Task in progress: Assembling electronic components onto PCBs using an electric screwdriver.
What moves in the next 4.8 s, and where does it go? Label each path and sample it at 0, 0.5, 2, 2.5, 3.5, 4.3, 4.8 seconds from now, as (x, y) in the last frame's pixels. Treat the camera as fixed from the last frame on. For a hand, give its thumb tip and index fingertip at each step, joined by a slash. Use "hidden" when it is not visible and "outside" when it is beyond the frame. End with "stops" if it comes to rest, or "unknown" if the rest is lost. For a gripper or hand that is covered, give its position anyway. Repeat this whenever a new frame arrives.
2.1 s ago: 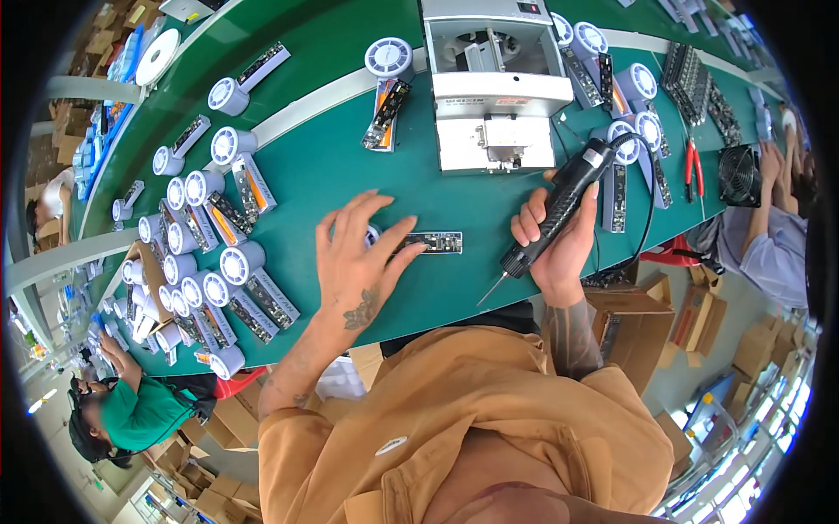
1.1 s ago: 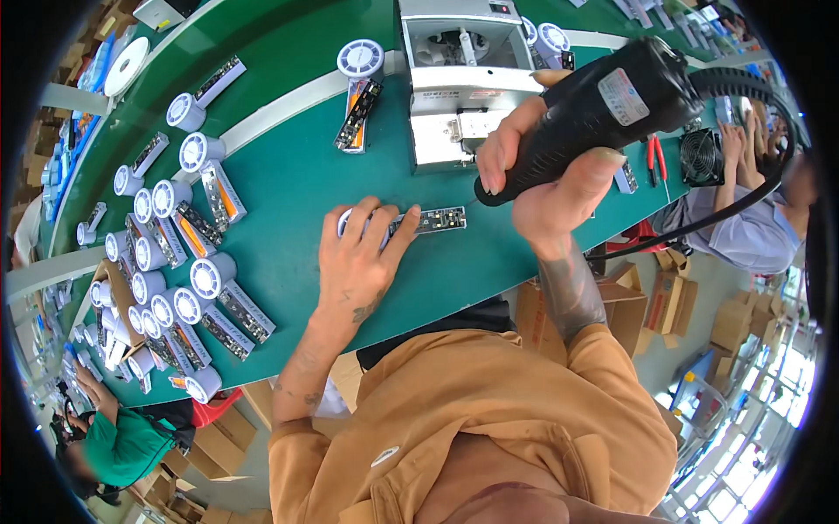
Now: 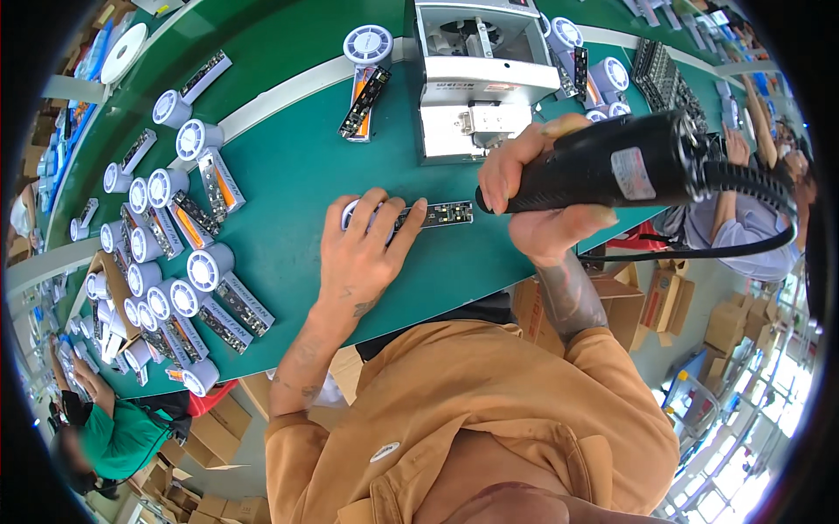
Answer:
black electric screwdriver: (596, 164) (617, 67) (603, 145) (610, 161) (606, 58) (542, 104) (678, 116)
lavender handheld fan with circuit board: (412, 214) (418, 211) (417, 210) (418, 211) (437, 213) (430, 213) (442, 212)
right hand: (626, 228)/(539, 106) (682, 152)/(565, 11) (649, 206)/(552, 90) (656, 218)/(566, 104) (627, 124)/(551, 25) (567, 186)/(467, 77) (734, 218)/(589, 68)

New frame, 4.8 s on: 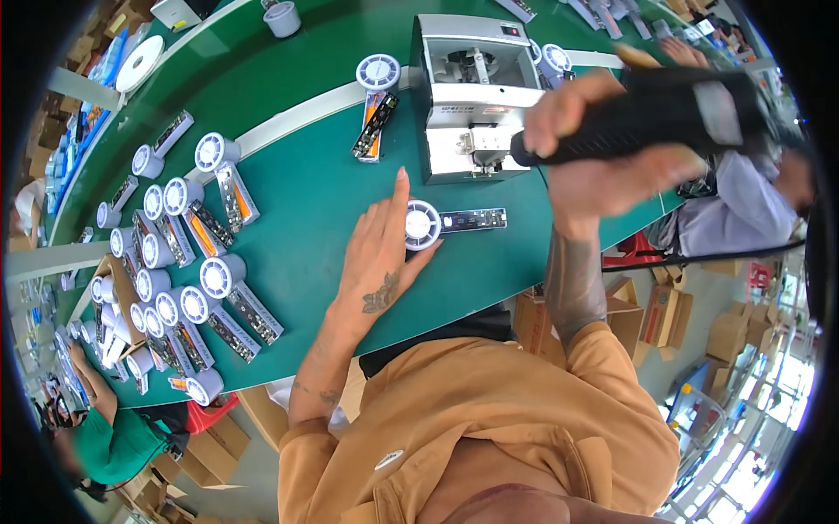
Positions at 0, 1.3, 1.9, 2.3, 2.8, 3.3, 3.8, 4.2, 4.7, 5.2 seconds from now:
black electric screwdriver: (642, 115) (580, 200) (525, 206) (520, 204) (669, 164) (599, 122) (569, 129) (585, 166) (591, 89) (581, 153)
lavender handheld fan with circuit board: (446, 223) (424, 241) (292, 54) stops
lavender handheld fan with circuit board: (281, 18) (281, 18) (243, 11) (222, 41) (453, 212) (473, 234) (463, 230) stops
left hand: (431, 243)/(399, 170) (404, 250)/(391, 194) (285, 14)/(263, 27) (214, 35)/(208, 38) (348, 246)/(356, 218) (414, 271)/(435, 248) (420, 261)/(437, 243) (419, 254)/(434, 238) stops
right hand: (700, 192)/(568, 85) (622, 218)/(527, 149) (571, 195)/(525, 181) (558, 188)/(514, 178) (692, 216)/(619, 80) (622, 134)/(555, 87) (586, 160)/(525, 107) (624, 219)/(535, 134) (615, 130)/(537, 61) (599, 179)/(534, 130)

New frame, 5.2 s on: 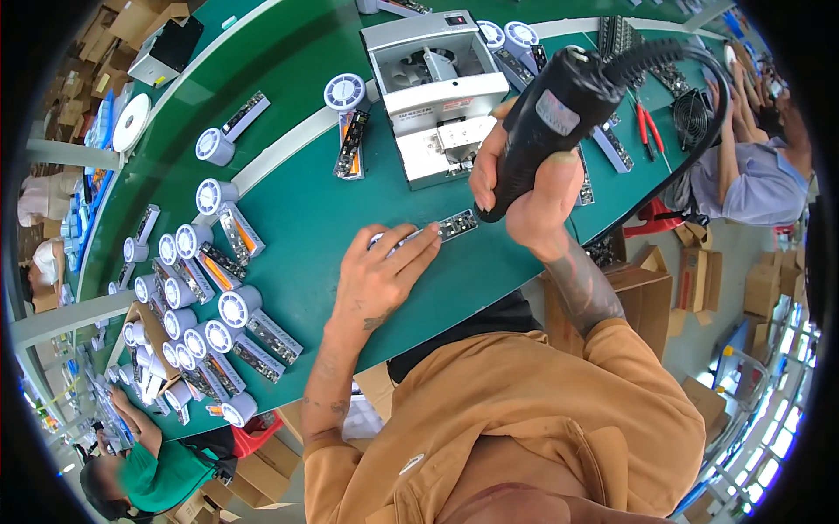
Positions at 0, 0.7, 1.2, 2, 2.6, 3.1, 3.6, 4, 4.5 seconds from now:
black electric screwdriver: (544, 131) (549, 57) (510, 111) (591, 138) (538, 107) (505, 130) (520, 129) (513, 169) (584, 173)
lavender handheld fan with circuit board: (425, 234) (448, 225) (428, 238) (437, 234) (434, 235) (426, 237) (429, 235) (373, 218) (304, 200)
left hand: (420, 260)/(431, 241) (441, 251)/(454, 233) (423, 261)/(401, 201) (421, 259)/(403, 209) (422, 259)/(407, 214) stops
right hand: (566, 156)/(495, 118) (557, 83)/(486, 59) (554, 149)/(444, 89) (643, 190)/(494, 105) (562, 138)/(463, 89) (559, 160)/(439, 111) (577, 159)/(449, 110) (537, 234)/(432, 176) (637, 160)/(568, 129)

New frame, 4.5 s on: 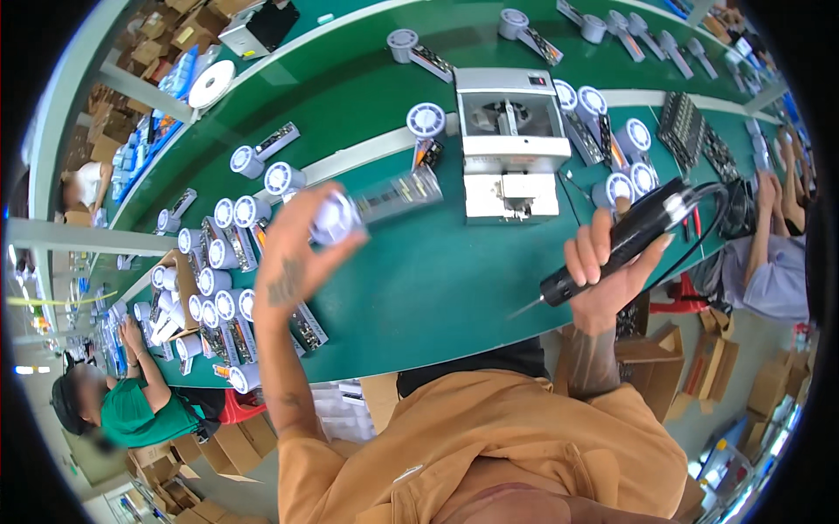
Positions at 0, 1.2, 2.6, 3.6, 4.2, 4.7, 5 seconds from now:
black electric screwdriver: (619, 242) (614, 243) (603, 187) (602, 153) (586, 191) (636, 237) (573, 133)
lavender handheld fan with circuit board: (371, 207) (255, 164) stops
lavender handheld fan with circuit board: (417, 52) (344, 22) (457, 263) stops
left hand: (364, 235)/(348, 189) (357, 49)/(340, 15) (470, 283)/(487, 263) stops
right hand: (667, 238)/(613, 201) (647, 237)/(606, 209) (645, 217)/(573, 148) (632, 176)/(581, 118) (633, 212)/(551, 201) (687, 300)/(631, 171) (595, 153)/(557, 93)

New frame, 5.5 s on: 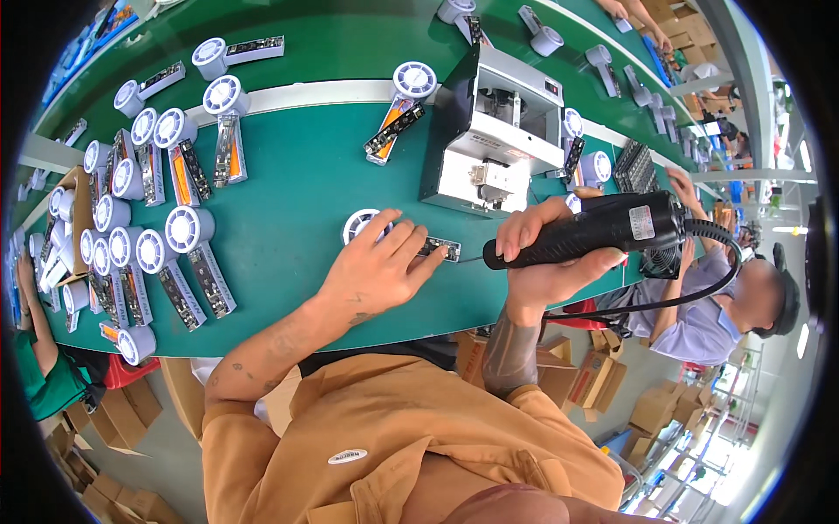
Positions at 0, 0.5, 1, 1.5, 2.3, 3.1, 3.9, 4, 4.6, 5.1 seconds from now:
black electric screwdriver: (586, 231) (576, 273) (640, 219) (584, 193) (561, 182) (540, 205) (593, 203) (577, 204) (558, 203) (542, 236)
lavender handheld fan with circuit board: (401, 240) (401, 240) (424, 241) (431, 245) (422, 241) (413, 235) (429, 241) (422, 241) (418, 243) (406, 232)
left hand: (415, 263)/(437, 249) (413, 265)/(437, 251) (430, 266)/(454, 252) (404, 256)/(418, 202) (408, 257)/(424, 198) (404, 262)/(424, 202) (405, 269)/(426, 198) (403, 269)/(424, 198) (405, 273)/(425, 202) (394, 266)/(417, 213)
right hand: (630, 269)/(583, 179) (598, 323)/(572, 226) (670, 270)/(637, 163) (621, 235)/(553, 137) (600, 229)/(523, 129) (557, 264)/(475, 165) (639, 246)/(568, 143) (627, 251)/(553, 141) (604, 251)/(527, 152) (566, 301)/(480, 194)

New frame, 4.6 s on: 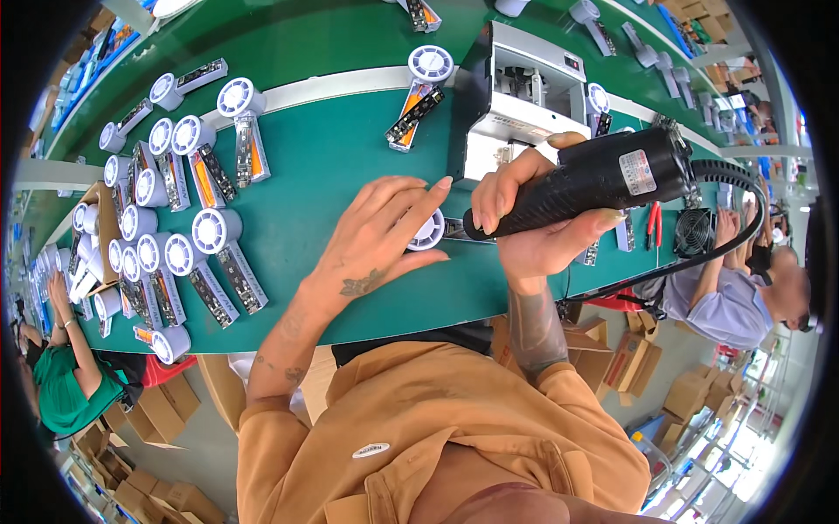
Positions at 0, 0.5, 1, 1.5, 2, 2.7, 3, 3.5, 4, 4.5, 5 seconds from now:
black electric screwdriver: (581, 181) (564, 216) (568, 254) (555, 244) (558, 246) (558, 247) (557, 241) (562, 244) (559, 244) (553, 237) (564, 247)
lavender handheld fan with circuit board: (442, 228) (428, 218) (374, 6) outside outside outside outside outside outside (627, 143) (665, 169)
lavender handheld fan with circuit board: (417, 10) (417, 10) (417, 10) outside outside (376, 7) outside (413, 250) stops
left hand: (433, 259)/(448, 187) (422, 252)/(440, 198) (289, 61)/(290, 25) (361, 17)/(397, 0) (372, 4)/(381, 2) (351, 16)/(363, 8) outside (398, 230)/(396, 218) outside (615, 132)/(634, 123) (498, 269)/(533, 241)
right hand: (631, 231)/(546, 129) (591, 285)/(499, 175) (601, 256)/(566, 227) (589, 244)/(554, 220) (589, 247)/(554, 221) (587, 248)/(554, 222) (590, 241)/(556, 217) (595, 243)/(561, 218) (587, 242)/(555, 219) (582, 234)/(548, 211) (593, 241)/(564, 219)

